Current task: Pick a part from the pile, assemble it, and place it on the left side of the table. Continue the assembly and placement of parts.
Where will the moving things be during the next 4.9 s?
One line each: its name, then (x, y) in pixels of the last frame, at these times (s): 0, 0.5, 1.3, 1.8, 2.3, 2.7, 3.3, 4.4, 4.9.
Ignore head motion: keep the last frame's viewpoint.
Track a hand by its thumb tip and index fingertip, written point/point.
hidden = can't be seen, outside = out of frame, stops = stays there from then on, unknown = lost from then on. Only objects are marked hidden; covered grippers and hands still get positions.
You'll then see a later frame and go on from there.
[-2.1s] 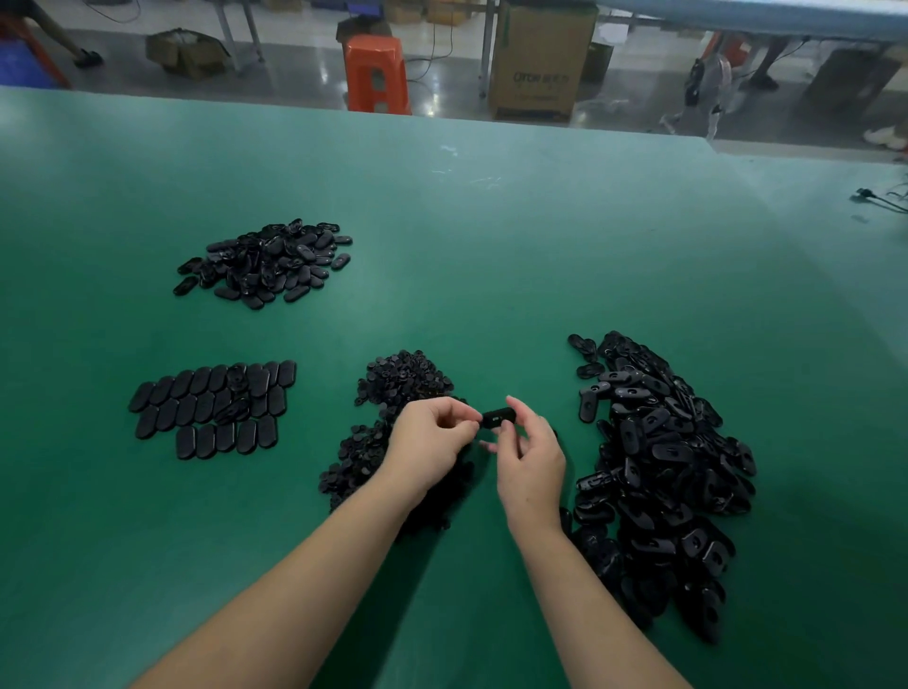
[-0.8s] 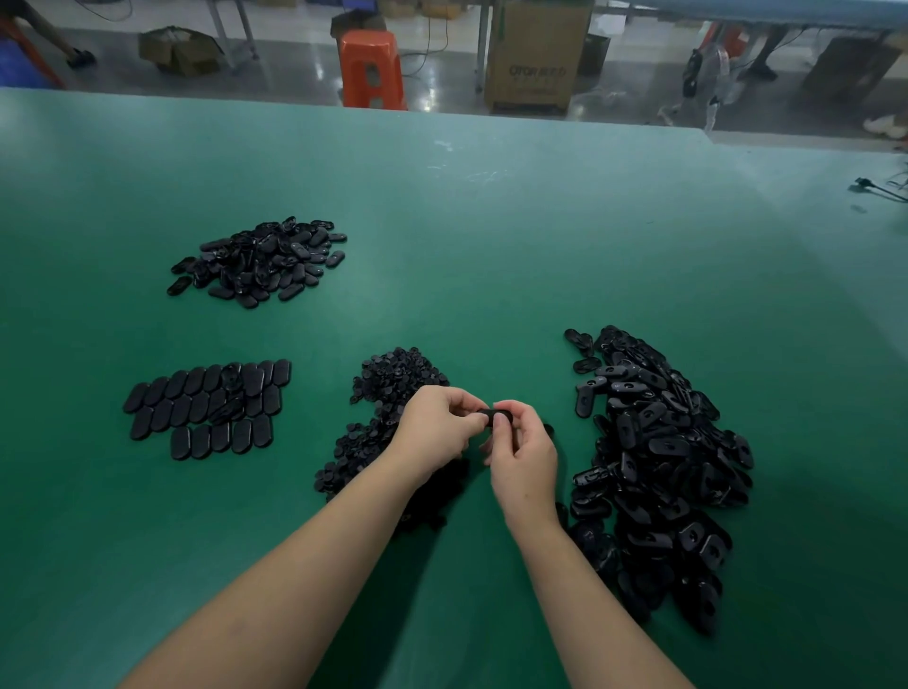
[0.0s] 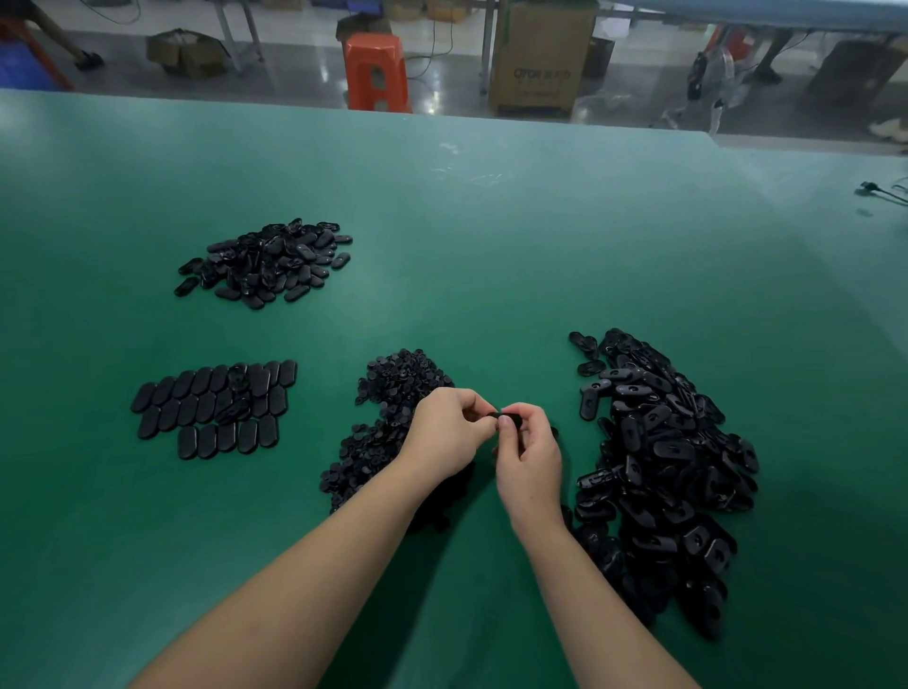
black oval plastic shell: (505, 419) (504, 423) (199, 399) (212, 396) stops
black oval plastic shell: (555, 432) (549, 438) (541, 448) (540, 463) (499, 428) (502, 421) (491, 432) (500, 437) (501, 429)
small black plastic button: hidden hidden hidden hidden (355, 423) (360, 425) (349, 426) (412, 435) (471, 419)
left hand: (493, 421)/(496, 423) (489, 420)/(490, 412) (206, 397)/(189, 397) (351, 413)/(355, 411) (345, 424)/(357, 413) (350, 431)/(361, 418) (346, 430)/(350, 430) (415, 444)/(418, 443) (455, 431)/(467, 422)
right hand: (503, 420)/(501, 416) (518, 417)/(507, 408) (555, 442)/(530, 415) (538, 470)/(537, 436) (503, 431)/(488, 426) (499, 432)/(520, 396) (488, 435)/(501, 411) (493, 432)/(489, 406) (505, 431)/(507, 423)

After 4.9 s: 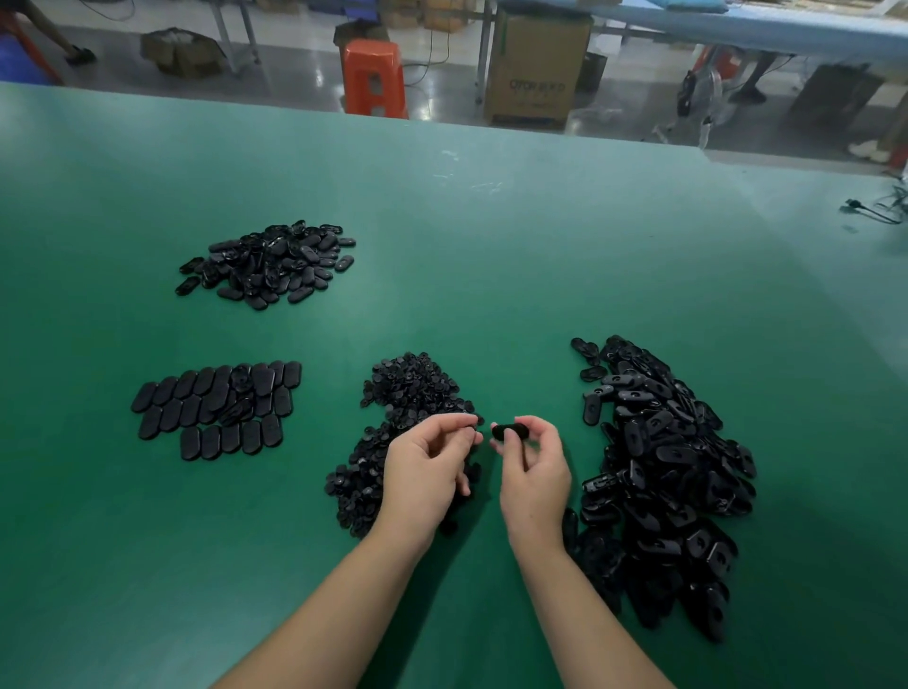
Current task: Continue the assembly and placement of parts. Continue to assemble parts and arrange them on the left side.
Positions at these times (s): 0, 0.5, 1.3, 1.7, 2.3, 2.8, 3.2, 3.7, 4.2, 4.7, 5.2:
black oval plastic shell: (509, 432) (508, 426) (506, 427) (510, 427) (511, 435) (513, 432) (504, 433) (336, 406) (165, 379) stops
black oval plastic shell: (570, 527) (570, 527) (570, 527) (570, 527) (570, 527) (570, 527) (570, 527) (570, 527) (569, 527) (568, 527) (543, 466)
left hand: (464, 434)/(476, 424) (486, 425)/(491, 424) (506, 424)/(500, 407) (496, 423)/(501, 417) (500, 431)/(500, 428) (497, 427)/(500, 431) (494, 425)/(499, 422) (210, 400)/(205, 388) (323, 436)/(326, 426) (338, 434)/(339, 430) (337, 433)/(343, 433)
right hand: (512, 434)/(514, 426) (525, 432)/(511, 415) (524, 433)/(507, 421) (510, 433)/(505, 420) (510, 434)/(500, 427) (512, 435)/(503, 429) (512, 429)/(507, 413) (497, 424)/(485, 434) (498, 427)/(486, 441) (558, 526)/(556, 483) (517, 461)/(530, 441)

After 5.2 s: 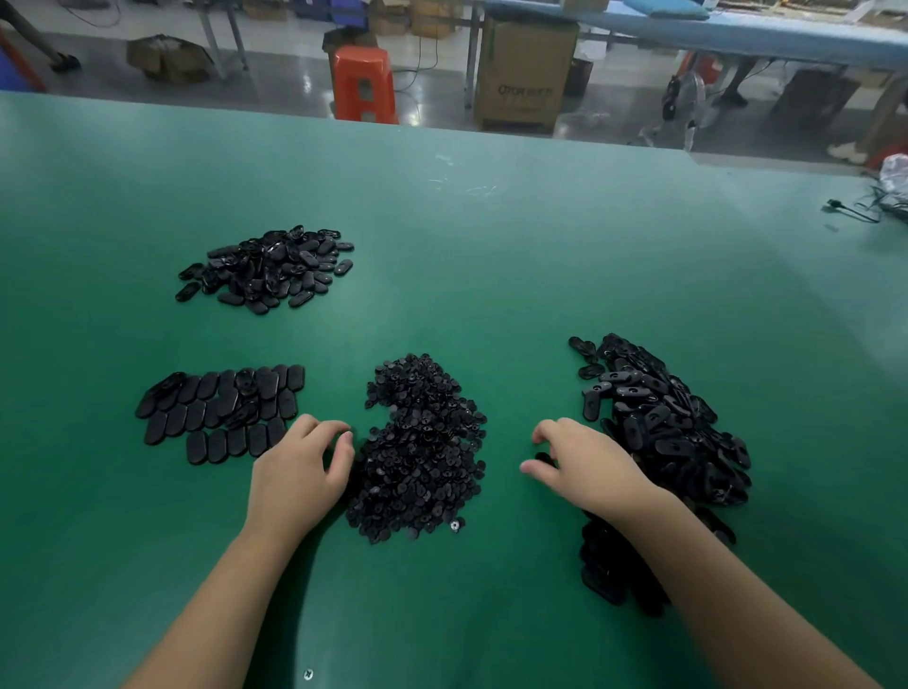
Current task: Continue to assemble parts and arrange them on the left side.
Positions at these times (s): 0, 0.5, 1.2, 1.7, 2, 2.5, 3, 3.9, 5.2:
black oval plastic shell: (546, 462) (530, 444) (522, 417) (518, 413) (519, 414) (518, 416) (519, 416) stops
small black plastic button: hidden hidden hidden (377, 431) (372, 409) (446, 391) (485, 391) hidden hidden
left hand: (344, 434)/(349, 434) (339, 438)/(348, 433) (365, 428)/(377, 422) (372, 428)/(379, 427) (366, 414)/(368, 414) (445, 400)/(445, 387) (477, 398)/(482, 392) (508, 416)/(513, 414) (512, 416)/(512, 411)
right hand: (521, 457)/(533, 438) (540, 440)/(522, 422) (526, 415)/(526, 398) (535, 415)/(522, 405) (533, 416)/(522, 406) stops

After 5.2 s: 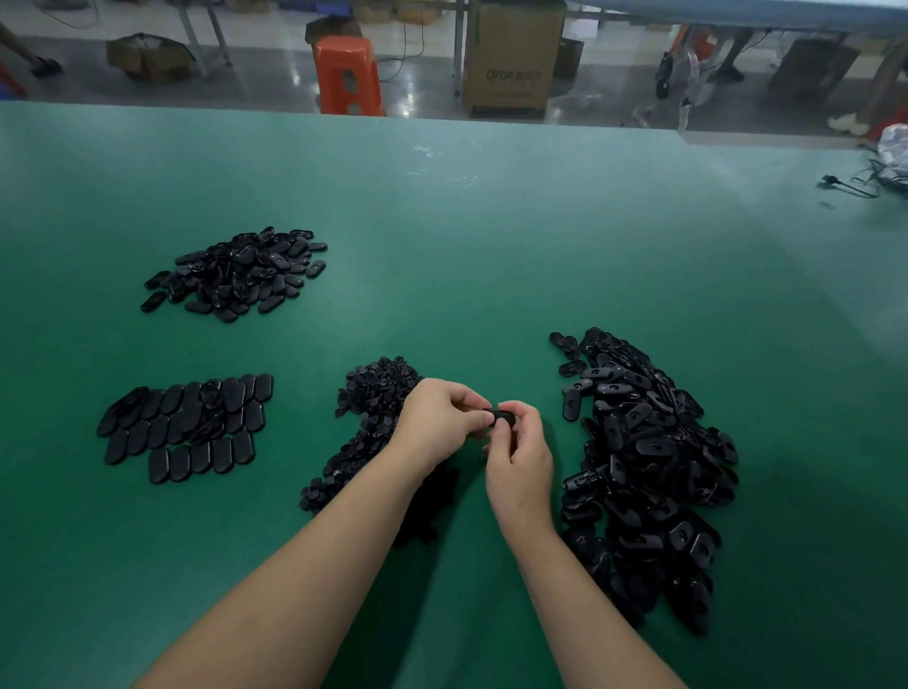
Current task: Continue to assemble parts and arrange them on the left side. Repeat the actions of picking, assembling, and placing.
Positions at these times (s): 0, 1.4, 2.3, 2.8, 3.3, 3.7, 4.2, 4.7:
black oval plastic shell: (498, 418) (507, 422) (172, 423) stops
black oval plastic shell: (572, 406) (572, 406) (572, 406) (572, 406) (568, 403) (547, 396) (487, 431) (486, 434)
left hand: (486, 420)/(485, 415) (497, 420)/(490, 433) (176, 423)/(174, 415) (317, 429)/(324, 417) (323, 426)/(329, 418) (324, 426)/(332, 412) (325, 429)/(328, 430) (318, 435)/(319, 427)
right hand: (502, 422)/(497, 412) (505, 422)/(500, 417) (491, 422)/(484, 422) (486, 429)/(475, 428) (556, 405)/(572, 388) (542, 401)/(547, 390) (493, 426)/(486, 417) (490, 430)/(482, 421)

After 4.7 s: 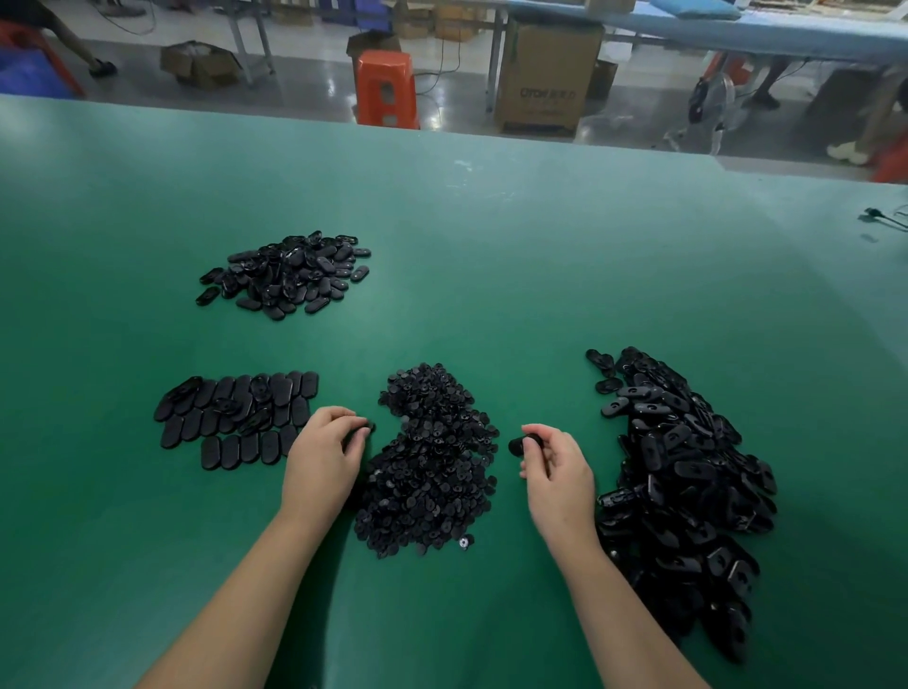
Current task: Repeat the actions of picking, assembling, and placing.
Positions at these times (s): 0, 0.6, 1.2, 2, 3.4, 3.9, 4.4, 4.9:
black oval plastic shell: (525, 445) (523, 441) (523, 441) (494, 433) (491, 422) (493, 421) (501, 414) (508, 449)
small black plastic button: (370, 426) (379, 434) (378, 433) (450, 431) (478, 418) (483, 423) (480, 417) (497, 421)
left hand: (360, 434)/(360, 426) (374, 437)/(380, 432) (372, 437)/(382, 431) (446, 438)/(452, 426) (475, 422)/(476, 421) (481, 426)/(485, 426) (473, 421)/(479, 420) (487, 425)/(493, 424)
right hand: (529, 441)/(521, 431) (532, 443)/(521, 432) (532, 443)/(521, 430) (504, 443)/(501, 421) (489, 432)/(487, 416) (494, 433)/(490, 413) (511, 426)/(505, 417) (482, 440)/(478, 449)

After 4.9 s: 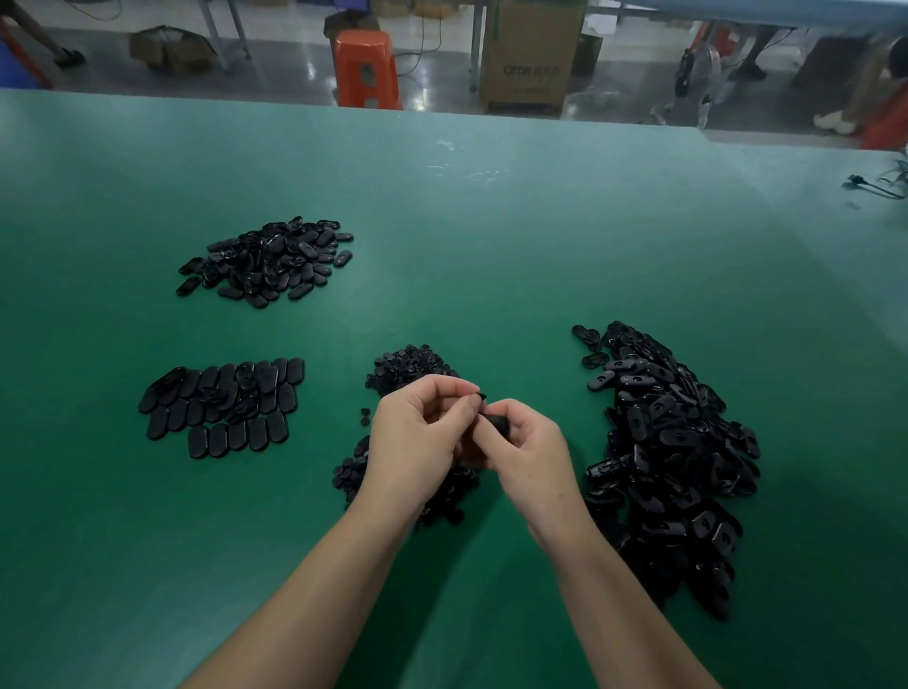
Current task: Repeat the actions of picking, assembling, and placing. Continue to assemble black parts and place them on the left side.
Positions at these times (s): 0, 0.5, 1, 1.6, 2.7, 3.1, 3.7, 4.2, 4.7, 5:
black oval plastic shell: (492, 423) (480, 403) (477, 407) (477, 413) (486, 420) (481, 427) (485, 424) (472, 427) (246, 407) (235, 405)
left hand: (471, 401)/(476, 399) (468, 409)/(475, 408) (467, 411)/(473, 410) (473, 424)/(463, 403) (470, 429)/(465, 436) (463, 439)/(454, 444) (474, 432)/(460, 438) (463, 440)/(462, 434) (250, 405)/(246, 396) (341, 417)/(350, 400)
right hand: (467, 415)/(463, 425) (490, 420)/(467, 394) (489, 426)/(466, 399) (490, 422)/(464, 406) (486, 423)/(470, 418) (479, 432)/(462, 426) (482, 427)/(470, 422) (472, 427)/(464, 406) (605, 385)/(598, 375) (618, 387)/(604, 377)

